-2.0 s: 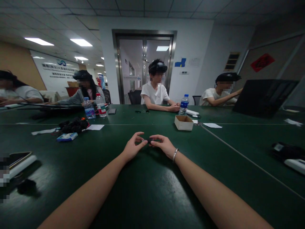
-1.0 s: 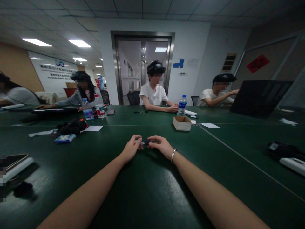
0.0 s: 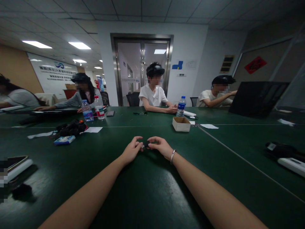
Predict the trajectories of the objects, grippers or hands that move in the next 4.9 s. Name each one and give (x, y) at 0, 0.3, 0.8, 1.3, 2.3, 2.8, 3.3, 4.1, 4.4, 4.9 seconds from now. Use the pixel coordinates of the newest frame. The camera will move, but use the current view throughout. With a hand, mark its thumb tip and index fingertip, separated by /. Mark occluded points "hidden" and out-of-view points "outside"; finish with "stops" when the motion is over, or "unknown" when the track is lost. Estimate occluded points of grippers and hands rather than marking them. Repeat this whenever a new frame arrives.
small black clip with metal end: (146, 144) (146, 144) (146, 144) (147, 143) (146, 145) (146, 145) (146, 145) (145, 143) (146, 143) (145, 135)
left hand: (143, 144)/(142, 137) (143, 143)/(142, 137) (142, 142)/(142, 138) (144, 142)/(143, 137) (145, 146)/(143, 136) (145, 147)/(144, 137) (144, 146)/(143, 137) (143, 142)/(144, 143) (143, 141)/(144, 144) (143, 133)/(143, 138)
right hand: (149, 146)/(148, 141) (149, 145)/(149, 140) (149, 145)/(149, 140) (149, 145)/(149, 140) (148, 145)/(149, 141) (148, 144)/(149, 141) (149, 144)/(149, 141) (148, 146)/(148, 141) (147, 145)/(147, 141) (146, 137)/(146, 134)

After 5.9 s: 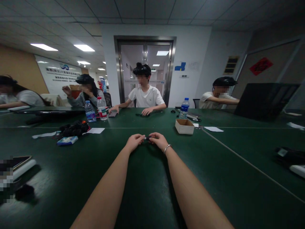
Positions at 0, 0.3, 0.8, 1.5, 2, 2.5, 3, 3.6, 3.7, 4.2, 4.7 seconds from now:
left hand: (145, 136)/(144, 139) (146, 144)/(146, 139) stops
right hand: (150, 139)/(149, 136) (150, 142)/(150, 138) (150, 144)/(150, 139) (150, 144)/(149, 139) stops

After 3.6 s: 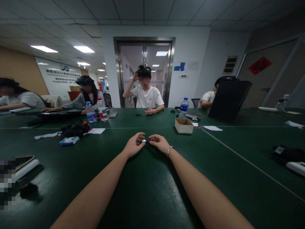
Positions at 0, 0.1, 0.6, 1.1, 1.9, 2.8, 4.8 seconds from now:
small black clip with metal end: (147, 141) (147, 141) (147, 141) (147, 141) (145, 141) (121, 140) (71, 145)
left hand: (145, 143)/(145, 135) (145, 143)/(145, 136) (144, 141)/(145, 137) (144, 142)/(146, 138) (145, 142)/(145, 139) (124, 138)/(120, 139) (78, 143)/(73, 146)
right hand: (150, 143)/(149, 139) (150, 143)/(149, 139) (150, 144)/(148, 139) (149, 145)/(147, 140) (144, 145)/(146, 144) (146, 145)/(147, 140) (146, 147)/(146, 146)

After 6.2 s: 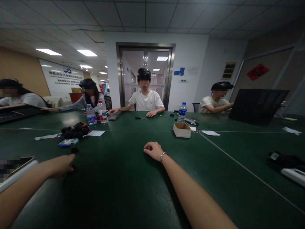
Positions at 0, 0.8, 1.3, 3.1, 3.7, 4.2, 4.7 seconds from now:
small black clip with metal end: (72, 167) (145, 147) (145, 144) stops
left hand: (70, 169)/(72, 163) (144, 148)/(143, 146) (142, 144)/(143, 143) (144, 144)/(144, 139) unknown
right hand: (145, 150)/(145, 150) (144, 151)/(145, 147) (146, 147)/(146, 142) (147, 144)/(147, 142) stops

